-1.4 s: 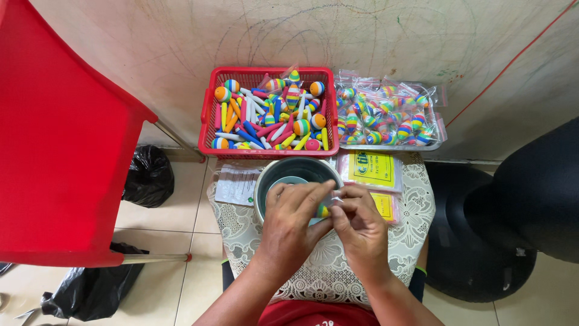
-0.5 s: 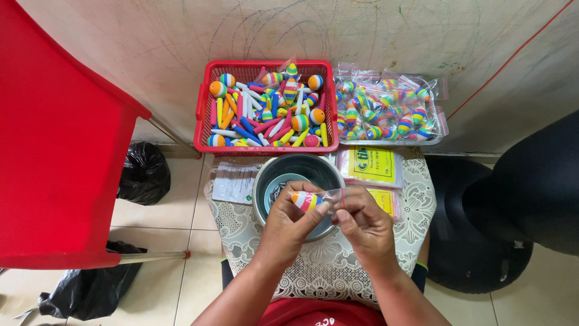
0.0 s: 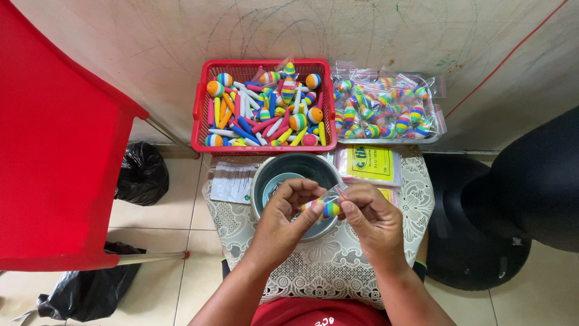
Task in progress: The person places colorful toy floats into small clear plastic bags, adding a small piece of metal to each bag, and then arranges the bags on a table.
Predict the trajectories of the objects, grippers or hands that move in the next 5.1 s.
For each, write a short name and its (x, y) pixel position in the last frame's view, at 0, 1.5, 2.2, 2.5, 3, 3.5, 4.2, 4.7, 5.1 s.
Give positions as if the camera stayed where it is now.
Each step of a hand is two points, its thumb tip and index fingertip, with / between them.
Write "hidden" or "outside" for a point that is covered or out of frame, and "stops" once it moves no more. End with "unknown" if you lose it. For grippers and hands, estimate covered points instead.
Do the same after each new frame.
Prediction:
rainbow-striped float in a small clear bag: (322, 207) (320, 212) (317, 213) (318, 214) (300, 200) (307, 223) (515, 114) (466, 104) (419, 129)
left hand: (322, 206)/(316, 188) (329, 209)/(327, 208) (327, 209)/(325, 210) (317, 204)/(318, 206) (290, 189)/(292, 192) (322, 219)/(321, 215) (290, 202)/(286, 189) (295, 209)/(292, 194) (297, 212)/(293, 197)
right hand: (345, 206)/(340, 204) (330, 211)/(327, 210) (329, 213)/(324, 212) (326, 215)/(326, 217) (327, 218)/(328, 221) (318, 221)/(321, 224) (562, 107)/(561, 107) (477, 94)/(471, 92) (415, 119)/(415, 115)

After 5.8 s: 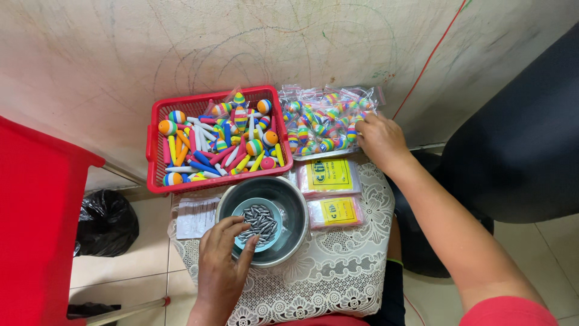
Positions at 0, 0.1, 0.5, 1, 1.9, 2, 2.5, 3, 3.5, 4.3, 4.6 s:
left hand: (256, 241)/(249, 227) (257, 240)/(251, 227) (247, 243)/(240, 232) (242, 248)/(235, 238) (238, 240)/(235, 232) (238, 237)/(236, 232) (249, 232)/(248, 229) (265, 241)/(257, 223) (257, 233)/(250, 221) stops
right hand: (361, 136)/(361, 133) (359, 136)/(362, 134) (361, 139)/(364, 136) (330, 232)/(333, 226) (318, 263)/(319, 254) (318, 262)/(318, 254) (330, 231)/(332, 217) (314, 225)/(314, 214) (274, 257)/(281, 239) (291, 175)/(290, 169) (285, 128)/(280, 124)

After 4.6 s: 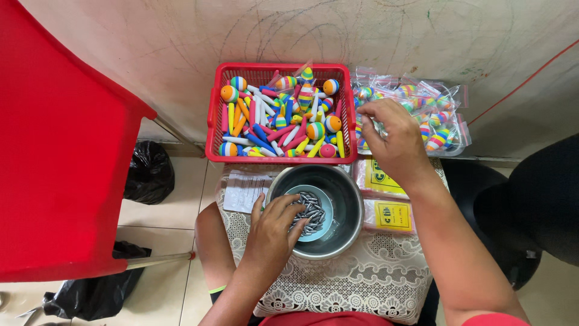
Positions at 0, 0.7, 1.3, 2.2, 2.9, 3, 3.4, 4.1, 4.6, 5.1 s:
rainbow-striped float with green tip: (327, 104) hidden hidden hidden (362, 87) (371, 94) (389, 114) (400, 168) (362, 192) (351, 189)
right hand: (364, 118)/(360, 113) (326, 112)/(326, 108) (319, 109)/(324, 105) (321, 107)/(323, 102) (357, 96)/(365, 86) (367, 107)/(367, 87) (381, 118)/(381, 94) (399, 172)/(399, 155) (353, 199)/(354, 180) (341, 195)/(347, 177)

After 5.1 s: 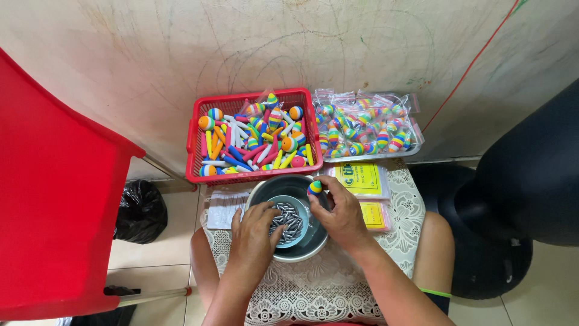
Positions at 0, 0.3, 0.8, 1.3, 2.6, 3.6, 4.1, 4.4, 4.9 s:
rainbow-striped float with green tip: (315, 188) (310, 188) (309, 182) (317, 182) (296, 211) stops
left hand: (283, 228)/(281, 214) (283, 228)/(281, 214) (283, 235)/(281, 215) (282, 236)/(279, 217) (285, 222)/(283, 209) (299, 235)/(290, 230) (298, 233)/(289, 226) (297, 233)/(289, 225) (287, 211)/(286, 208)
right hand: (310, 198)/(314, 181) (307, 200)/(310, 181) (310, 198)/(315, 182) (319, 199)/(321, 181) (337, 197)/(334, 200) (293, 254)/(312, 243) (303, 242)/(315, 242) (310, 234)/(313, 247) (326, 206)/(312, 212)

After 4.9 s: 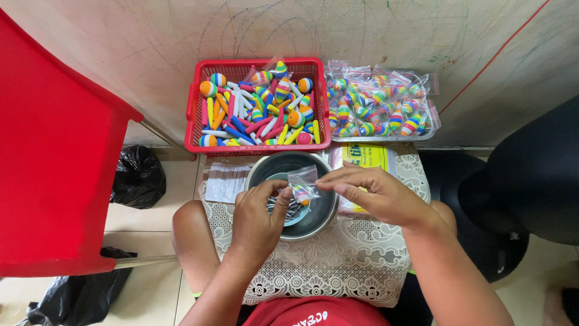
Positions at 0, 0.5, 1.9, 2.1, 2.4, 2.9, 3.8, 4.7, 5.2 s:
small clear zip bag: (302, 182) (304, 189) (308, 191) (308, 201) (313, 194) (316, 198) (315, 200) (308, 202) (314, 203)
left hand: (290, 191)/(288, 186) (296, 191)/(307, 185) (293, 201)/(283, 174) (322, 217)/(309, 174) (317, 206)/(313, 180) (321, 208)/(315, 187) (298, 201)/(297, 205) (287, 199)/(285, 200) (319, 209)/(317, 188)
right hand: (332, 189)/(316, 194) (322, 197)/(313, 178) (321, 182)/(323, 199) (318, 184)/(324, 208) (351, 185)/(346, 167) (341, 205)/(353, 179) (326, 211)/(325, 200) (324, 215)/(323, 211) (317, 220)/(313, 205)

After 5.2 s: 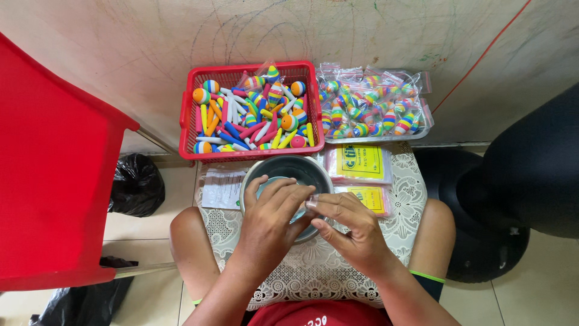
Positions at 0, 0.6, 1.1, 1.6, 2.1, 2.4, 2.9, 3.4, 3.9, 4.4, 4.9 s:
rainbow-striped float with green tip: (296, 196) (296, 196) (296, 196) (296, 196) (296, 196) (296, 196) (296, 196) (302, 187) (307, 179) (321, 192) (312, 206)
small clear zip bag: (309, 206) (302, 211) (300, 214) (278, 201) (272, 193) (271, 193) (268, 194) (264, 196) (271, 196) (290, 202) (297, 212)
left hand: (315, 211)/(312, 191) (313, 218)/(311, 200) (309, 216)/(311, 197) (298, 202)/(291, 185) (286, 199)/(277, 173) (282, 198)/(274, 176) (279, 199)/(271, 177) (278, 201)/(266, 178) (284, 204)/(270, 176) (306, 210)/(295, 177) (314, 217)/(311, 187)
right hand: (313, 223)/(308, 208) (308, 223)/(302, 213) (307, 224)/(301, 213) (344, 202)/(336, 192) (363, 190)/(353, 182) (368, 189)/(360, 183) (331, 197)/(325, 192) (291, 203)/(296, 191) (307, 188)/(311, 172) (326, 200)/(328, 186) (309, 219)/(318, 197)

